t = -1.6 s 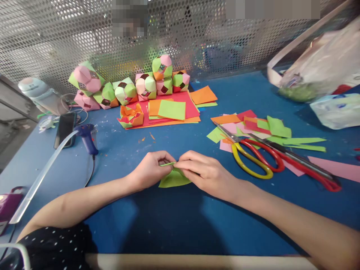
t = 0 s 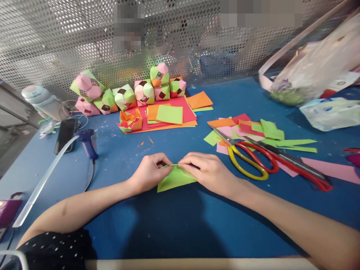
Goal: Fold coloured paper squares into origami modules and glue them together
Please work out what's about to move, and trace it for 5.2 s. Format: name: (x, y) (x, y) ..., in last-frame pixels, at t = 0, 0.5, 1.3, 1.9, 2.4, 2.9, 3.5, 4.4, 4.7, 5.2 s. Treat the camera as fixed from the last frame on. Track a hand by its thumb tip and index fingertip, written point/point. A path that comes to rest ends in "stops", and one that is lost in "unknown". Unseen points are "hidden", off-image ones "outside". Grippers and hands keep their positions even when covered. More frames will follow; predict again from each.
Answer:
green origami paper module: (175, 178) (175, 176) (175, 177) (176, 182) (178, 178) (178, 180) (178, 179) (174, 162) (173, 163) (172, 169)
left hand: (174, 167)/(172, 170) (174, 169)/(171, 170) (173, 170)/(169, 170) (175, 175)/(171, 174) (174, 173)/(170, 172) (176, 170)/(175, 168) (174, 169)/(178, 162) (169, 156)/(168, 157) (169, 158)/(165, 158) (169, 161)/(164, 161)
right hand: (182, 164)/(180, 169) (181, 162)/(181, 168) (182, 164)/(180, 170) (181, 170)/(179, 174) (182, 159)/(179, 166) (182, 165)/(180, 172) (183, 164)/(181, 171) (181, 159)/(187, 160) (182, 158)/(185, 161) (183, 166)/(174, 164)

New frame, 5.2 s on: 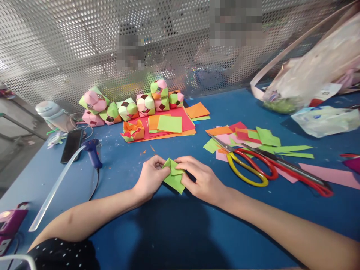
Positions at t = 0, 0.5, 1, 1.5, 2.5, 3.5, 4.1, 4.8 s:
green origami paper module: (174, 176) (177, 178) (181, 181) (181, 182) (182, 190) (179, 181) (179, 175) (177, 174)
left hand: (171, 168)/(167, 169) (171, 172)/(169, 171) (175, 175)/(170, 174) (178, 172)/(174, 173) (176, 177)/(178, 180) (175, 172)/(172, 175) (172, 166)/(171, 170) (170, 168)/(167, 171)
right hand: (184, 173)/(176, 171) (180, 170)/(177, 165) (180, 169)/(178, 169) (182, 170)/(176, 170) (179, 172)/(180, 176) (179, 171)/(177, 173) (179, 167)/(183, 174) (178, 170)/(173, 165)

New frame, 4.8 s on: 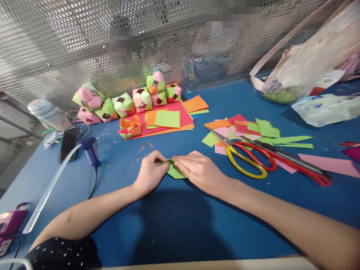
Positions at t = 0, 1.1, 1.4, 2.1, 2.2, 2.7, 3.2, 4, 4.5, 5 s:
left hand: (168, 164)/(165, 166) (175, 167)/(169, 167) (174, 166)/(168, 166) (174, 169)/(169, 167) (174, 169)/(169, 168) (174, 169)/(168, 167) (175, 170)/(170, 168) (178, 166)/(173, 167) (180, 169)/(175, 170) (180, 168)/(173, 171)
right hand: (176, 165)/(170, 161) (185, 165)/(180, 168) (181, 166)/(179, 167) (176, 164)/(174, 167) (176, 164)/(174, 167) (178, 162)/(170, 164) (179, 162)/(173, 166) (181, 163)/(176, 166) (178, 164)/(174, 165) (179, 161)/(179, 166)

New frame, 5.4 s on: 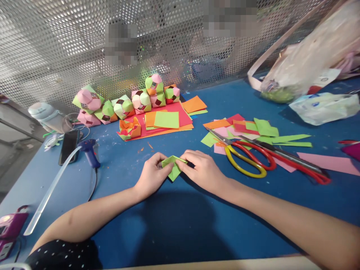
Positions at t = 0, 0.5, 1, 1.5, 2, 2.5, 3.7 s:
left hand: (175, 163)/(169, 165) (170, 160)/(170, 159) (177, 166)/(177, 161) (176, 164)/(177, 160) (173, 160)/(179, 160) (174, 162)/(178, 163) (168, 166)/(172, 166)
right hand: (178, 161)/(183, 168) (177, 163)/(179, 165) (181, 159)/(181, 165) (180, 161)/(179, 164) (179, 161)/(179, 165) (178, 161)/(176, 163) (175, 166)/(179, 171)

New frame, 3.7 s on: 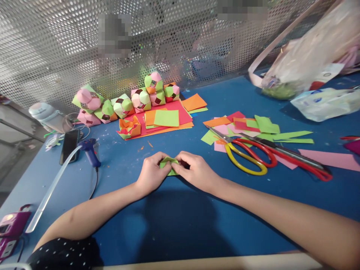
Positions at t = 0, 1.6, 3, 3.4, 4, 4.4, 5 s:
green origami paper module: (170, 166) (179, 165) (165, 212) (185, 219) (191, 161) (178, 154) (180, 156)
left hand: (168, 165)/(171, 164) (174, 168)/(174, 162) (162, 228)/(170, 220) (176, 232)/(186, 222) (186, 164)/(186, 160) (174, 153)/(174, 150) (175, 146)/(181, 145)
right hand: (174, 164)/(179, 169) (180, 159)/(180, 167) (88, 163)/(91, 161) (96, 160)/(97, 160) unknown

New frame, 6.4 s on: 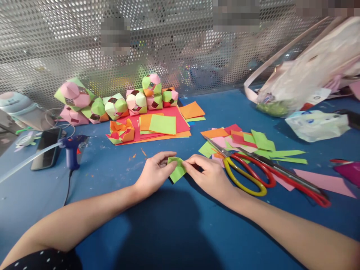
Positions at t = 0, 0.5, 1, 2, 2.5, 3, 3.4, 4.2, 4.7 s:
green origami paper module: (177, 170) (169, 162) (150, 143) stops
orange paper square: (145, 122) (145, 122) (145, 122) (145, 122) (149, 124) (147, 124) (151, 113) (183, 171) (185, 184)
left hand: (176, 162)/(178, 157) (165, 151)/(169, 149) (150, 145)/(152, 134) (168, 169)/(169, 169) (168, 170)/(168, 170) (168, 171)/(168, 171) (166, 168)/(164, 167) (162, 165)/(169, 158) (163, 169)/(172, 166)
right hand: (185, 163)/(186, 171) (190, 161)/(187, 169) (177, 137)/(174, 136) (150, 130)/(151, 126) (145, 117)/(145, 119) (145, 122)/(146, 127) (153, 101)/(153, 105) (179, 156)/(180, 153) (193, 175)/(186, 176)

